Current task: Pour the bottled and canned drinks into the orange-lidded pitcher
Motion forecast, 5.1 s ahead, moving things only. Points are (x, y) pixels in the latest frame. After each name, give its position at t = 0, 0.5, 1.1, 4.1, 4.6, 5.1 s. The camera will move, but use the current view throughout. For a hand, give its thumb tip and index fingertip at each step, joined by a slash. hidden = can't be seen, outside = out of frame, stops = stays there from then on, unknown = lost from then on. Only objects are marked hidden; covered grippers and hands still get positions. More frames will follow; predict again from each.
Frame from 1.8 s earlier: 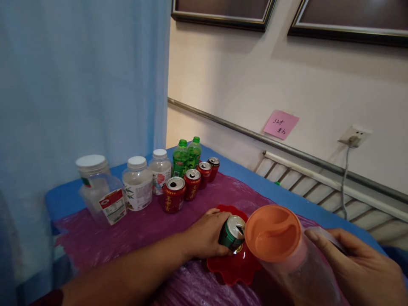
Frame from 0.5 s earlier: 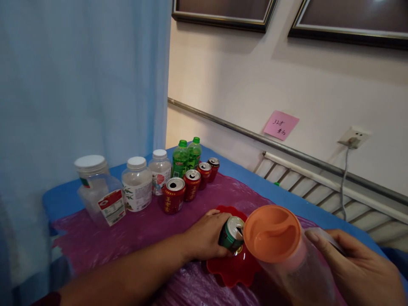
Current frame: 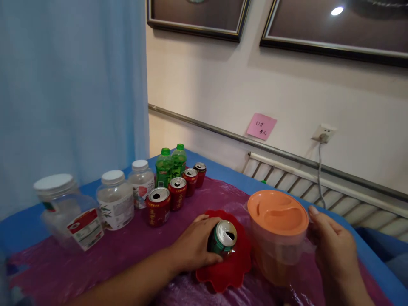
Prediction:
clear pitcher with orange lid: (281, 240) (283, 230) (288, 234) (285, 227) stops
green drink can: (222, 239) (218, 237) (215, 239) (338, 232) (327, 221) (327, 230)
left hand: (221, 266)/(228, 232) (219, 262)/(228, 224) (215, 255)/(226, 222) unknown

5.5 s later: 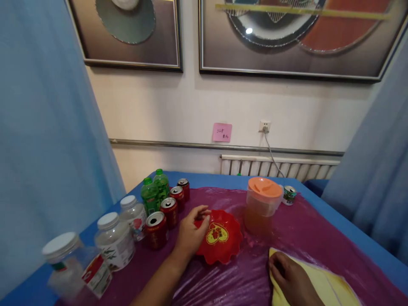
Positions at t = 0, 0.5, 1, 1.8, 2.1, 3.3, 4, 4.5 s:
clear pitcher with orange lid: (262, 206) (262, 206) (262, 206) (262, 206) (262, 206) hidden (258, 198) (256, 199)
red drink can: (156, 230) (156, 230) (158, 228) (231, 217) (230, 218) (221, 216) (223, 219) (224, 220)
left hand: (208, 216)/(208, 209) (173, 219)/(169, 205) (169, 223)/(153, 214) (238, 226)/(230, 201) (234, 229)/(232, 207) (221, 225)/(216, 206) (224, 232)/(218, 210) (225, 234)/(219, 211)
right hand: (270, 264)/(272, 272) (271, 264)/(272, 272) (270, 268)/(271, 275) (232, 233)/(236, 211) (235, 239)/(238, 215) unknown

